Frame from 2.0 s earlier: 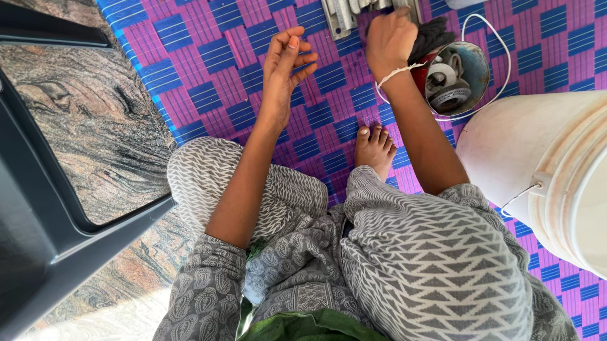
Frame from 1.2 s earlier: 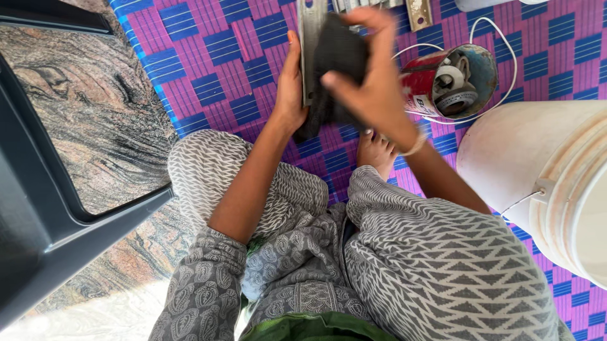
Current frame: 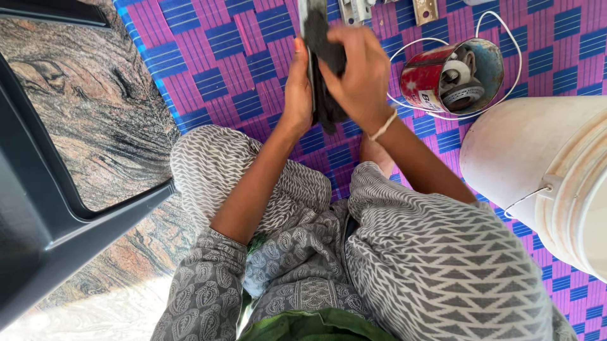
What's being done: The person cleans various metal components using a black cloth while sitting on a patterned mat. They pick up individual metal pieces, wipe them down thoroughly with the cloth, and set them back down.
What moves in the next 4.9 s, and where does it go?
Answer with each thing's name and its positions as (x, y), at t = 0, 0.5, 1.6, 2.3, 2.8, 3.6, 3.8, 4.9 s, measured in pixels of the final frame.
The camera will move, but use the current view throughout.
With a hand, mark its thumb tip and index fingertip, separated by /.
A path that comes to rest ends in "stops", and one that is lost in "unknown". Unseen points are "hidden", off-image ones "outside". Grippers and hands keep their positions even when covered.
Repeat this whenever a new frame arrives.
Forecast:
black cloth: (327, 62) (339, 70) (310, 95) (314, 97) (318, 88) (321, 111) (343, 98) (351, 76)
silver metal bracket: (309, 38) (327, 31) (295, 47) (302, 55) (305, 49) (305, 38) (301, 39) (299, 34)
left hand: (292, 46)/(325, 38) (314, 52)/(324, 28) (275, 30)/(312, 9) (286, 29)/(308, 52) (289, 29)/(310, 39) (283, 30)/(289, 11) (281, 31)/(299, 11) (271, 8)/outside
right hand: (320, 60)/(332, 39) (344, 21)/(349, 12) (311, 125)/(292, 124) (309, 124)/(293, 122) (317, 110)/(303, 103) (318, 143)/(303, 138) (359, 112)/(353, 103) (388, 48)/(376, 25)

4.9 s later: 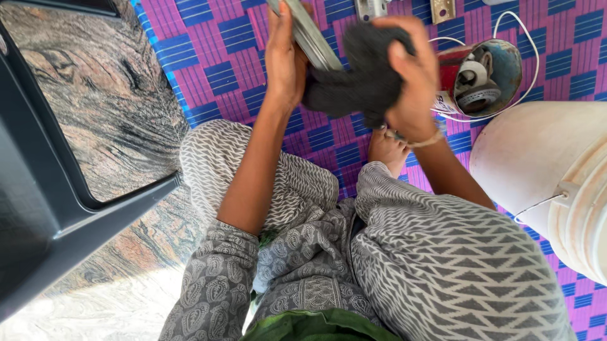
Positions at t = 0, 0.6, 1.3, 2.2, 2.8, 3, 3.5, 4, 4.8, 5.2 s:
black cloth: (360, 76) (329, 79) (365, 56) (324, 85) (335, 74) (333, 50) (326, 85) (348, 33) (321, 79) (333, 28)
silver metal bracket: (308, 33) (324, 28) (337, 59) (301, 41) (317, 50) (332, 73) (309, 52) (336, 82) (305, 44) (330, 73)
left hand: (280, 6)/outside (320, 40)/(309, 1) (340, 51)/(335, 9) (292, 38)/(299, 17) (301, 43)/(317, 40) (315, 49)/(341, 50) (278, 41)/(320, 50) (349, 77)/(343, 57) (280, 31)/(309, 34) (315, 39)/(330, 42)
right hand: (399, 47)/(387, 25) (327, 92)/(320, 64) (386, 31)/(384, 18) (320, 104)/(310, 91) (323, 103)/(312, 84) (330, 75)/(319, 59) (313, 110)/(315, 81) (332, 21)/(337, 15) (311, 95)/(310, 68) (327, 30)/(322, 3)

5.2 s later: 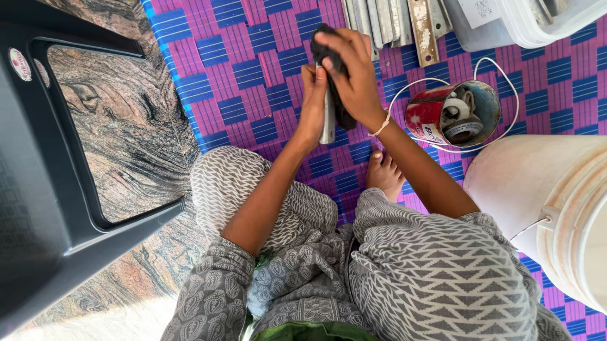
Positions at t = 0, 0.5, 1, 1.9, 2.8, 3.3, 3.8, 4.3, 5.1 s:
black cloth: (330, 62) (326, 96) (326, 102) (339, 52) (313, 98) (319, 87) (327, 71) (309, 108) (323, 133)
silver metal bracket: (327, 99) (309, 90) (308, 88) (327, 98) (304, 82) (309, 90) (317, 99) (311, 76) (289, 79)
left hand: (314, 70)/(328, 73) (294, 65)/(308, 57) (290, 72)/(310, 70) (304, 72)/(326, 65) (288, 58)/(305, 50) (289, 63)/(304, 52) (306, 69)/(315, 48) (295, 56)/(329, 53) (271, 52)/(269, 31)
right hand: (325, 63)/(320, 41) (318, 111)/(316, 80) (324, 114)/(310, 88) (327, 63)/(322, 42) (311, 136)/(313, 106) (322, 105)/(318, 85) (326, 87)/(323, 69) (320, 116)/(312, 94) (320, 143)/(319, 125)

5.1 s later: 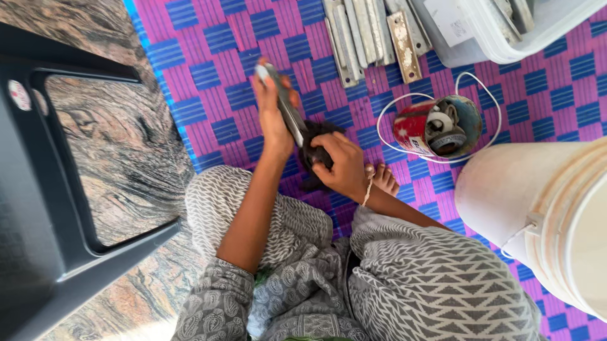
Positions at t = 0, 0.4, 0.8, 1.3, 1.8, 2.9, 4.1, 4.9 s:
black cloth: (317, 152) (322, 163) (322, 163) (322, 163) (322, 163) (319, 166) (307, 118) (324, 124)
silver metal bracket: (283, 102) (297, 101) hidden hidden hidden hidden hidden hidden
rusty white-stained metal bracket: (404, 47) (404, 47) (404, 47) (404, 47) (404, 35) (293, 97) (301, 101) (309, 92)
left hand: (265, 78)/(263, 58) (277, 85)/(267, 73) (300, 86)/(291, 68) (299, 85)/(299, 75) (300, 87)/(304, 80) (276, 86)/(304, 88) (283, 92)/(303, 93) (292, 85)/(296, 80)
right hand: (315, 162)/(313, 144) (307, 140)/(318, 98) (379, 143)/(387, 134) (372, 175)/(377, 170) (399, 59)/(404, 45) (327, 146)/(337, 127) (315, 129)/(311, 112) (311, 156)/(306, 150)

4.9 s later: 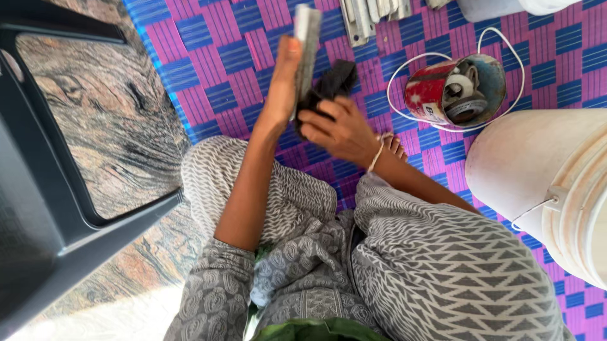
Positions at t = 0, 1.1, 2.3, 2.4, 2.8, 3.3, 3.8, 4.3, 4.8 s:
black cloth: (327, 90) (331, 85) (340, 84) (344, 81) (316, 88) (328, 90) (345, 102) (309, 93) (313, 79)
rusty white-stained metal bracket: (305, 52) (321, 66) (283, 68) (279, 69) (258, 62) (273, 65) (281, 66) (274, 56) (295, 58)
left hand: (290, 46)/(295, 39) (312, 52)/(311, 47) (266, 50)/(302, 59) (259, 47)/(296, 50) (226, 37)/(264, 32) (247, 38)/(284, 40) (260, 41)/(300, 46) (255, 49)/(293, 43) (286, 57)/(305, 35)
right hand: (313, 126)/(308, 120) (326, 83)/(329, 75) (364, 82)/(367, 64) (363, 79)/(362, 60) (341, 90)/(351, 65) (359, 59)/(366, 45) (364, 94)/(374, 82) (295, 149)/(305, 96) (288, 72)/(307, 7)

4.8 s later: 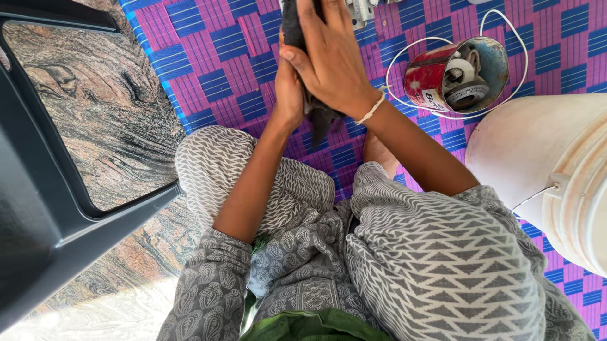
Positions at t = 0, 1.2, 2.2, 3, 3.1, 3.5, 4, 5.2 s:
black cloth: (308, 66) (304, 56) (301, 98) (318, 70) (323, 78) (327, 64) (311, 101) (317, 61)
rusty white-stained metal bracket: (289, 43) (292, 32) (280, 42) (301, 27) (308, 34) (312, 37) (295, 43) (293, 41)
left hand: (280, 44)/(301, 20) (288, 52)/(307, 29) (250, 15)/(293, 21) (294, 37)/(296, 10) (301, 41)/(307, 28) (302, 46)/(314, 44) (282, 46)/(298, 43) (286, 54)/(301, 37)
right hand: (283, 58)/outside (296, 88)/(318, 25) (311, 119)/(292, 88) (325, 22)/outside (328, 17)/outside (338, 42)/(329, 11) (324, 92)/(316, 74) (326, 53)/(330, 23)

